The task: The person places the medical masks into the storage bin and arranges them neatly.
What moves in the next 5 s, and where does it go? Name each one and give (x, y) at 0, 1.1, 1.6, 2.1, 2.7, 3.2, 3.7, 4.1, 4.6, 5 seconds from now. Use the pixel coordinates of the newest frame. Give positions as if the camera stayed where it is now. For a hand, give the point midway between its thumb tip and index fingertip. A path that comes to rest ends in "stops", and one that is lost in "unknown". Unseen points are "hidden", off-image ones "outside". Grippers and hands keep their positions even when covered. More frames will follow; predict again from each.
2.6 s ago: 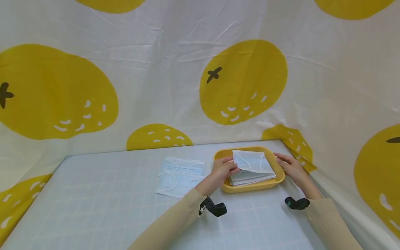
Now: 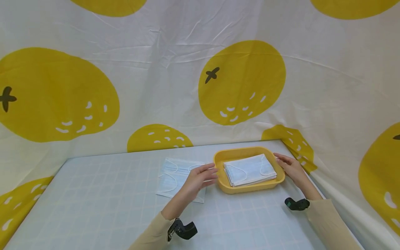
left hand: (214, 168) (175, 173) (163, 174) (162, 172) (163, 175) (164, 177) (164, 177) (163, 178) stops

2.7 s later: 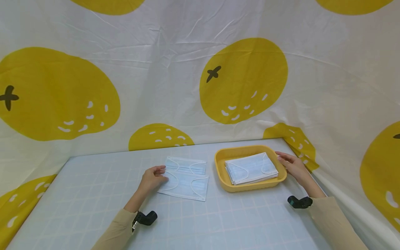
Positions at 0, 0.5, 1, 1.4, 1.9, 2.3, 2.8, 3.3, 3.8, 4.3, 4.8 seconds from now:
light blue medical mask: (183, 185) (183, 185) (183, 186) (183, 186) (184, 186) (184, 187) (182, 185) (181, 184) (183, 182) (188, 179) (191, 171)
left hand: (164, 174) (165, 176) (166, 176) (164, 177) (164, 180) (164, 179) (159, 179) (157, 178) (159, 174) (164, 170) (164, 165)

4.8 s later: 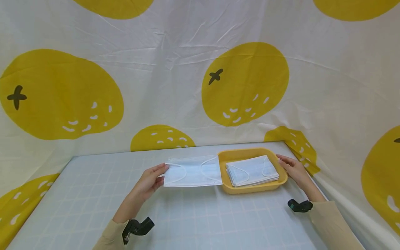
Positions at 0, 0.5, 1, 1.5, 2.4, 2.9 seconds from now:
light blue medical mask: (193, 172) (195, 163) (205, 163) (219, 160) (238, 160) (246, 159)
left hand: (166, 166) (167, 160) (179, 160) (193, 157) (214, 154) (223, 154)

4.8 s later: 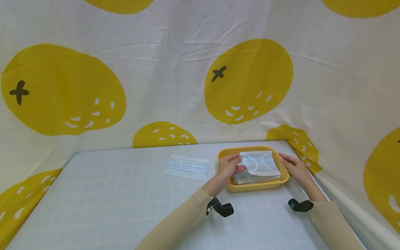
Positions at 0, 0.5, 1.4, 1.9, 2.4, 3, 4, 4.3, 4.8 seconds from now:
left hand: (242, 156) (242, 157) (242, 157) (238, 161) (231, 160) (223, 162) (194, 166) (187, 166) (174, 166)

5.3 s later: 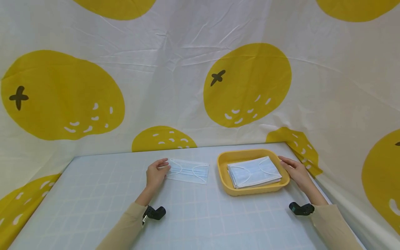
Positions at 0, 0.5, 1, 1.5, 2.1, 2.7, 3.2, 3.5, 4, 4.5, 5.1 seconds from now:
light blue medical mask: (187, 171) (187, 171) (188, 172) (188, 171) (188, 172) (189, 172) (189, 170) (189, 171) (191, 172) (194, 167) (202, 164)
left hand: (167, 164) (166, 165) (167, 167) (168, 167) (167, 169) (166, 171) (164, 171) (165, 172) (165, 173) (167, 168) (175, 164)

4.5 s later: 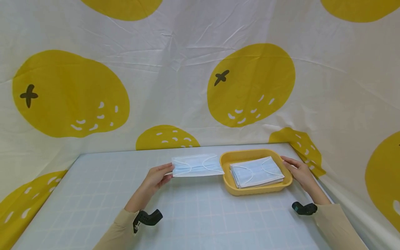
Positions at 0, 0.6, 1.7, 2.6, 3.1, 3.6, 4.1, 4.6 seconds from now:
light blue medical mask: (197, 165) (205, 163) (233, 164) (246, 164) (251, 163) (257, 164) (258, 166) (259, 169)
left hand: (171, 167) (179, 163) (207, 161) (224, 162) (229, 162) (235, 162) (238, 163) (240, 165)

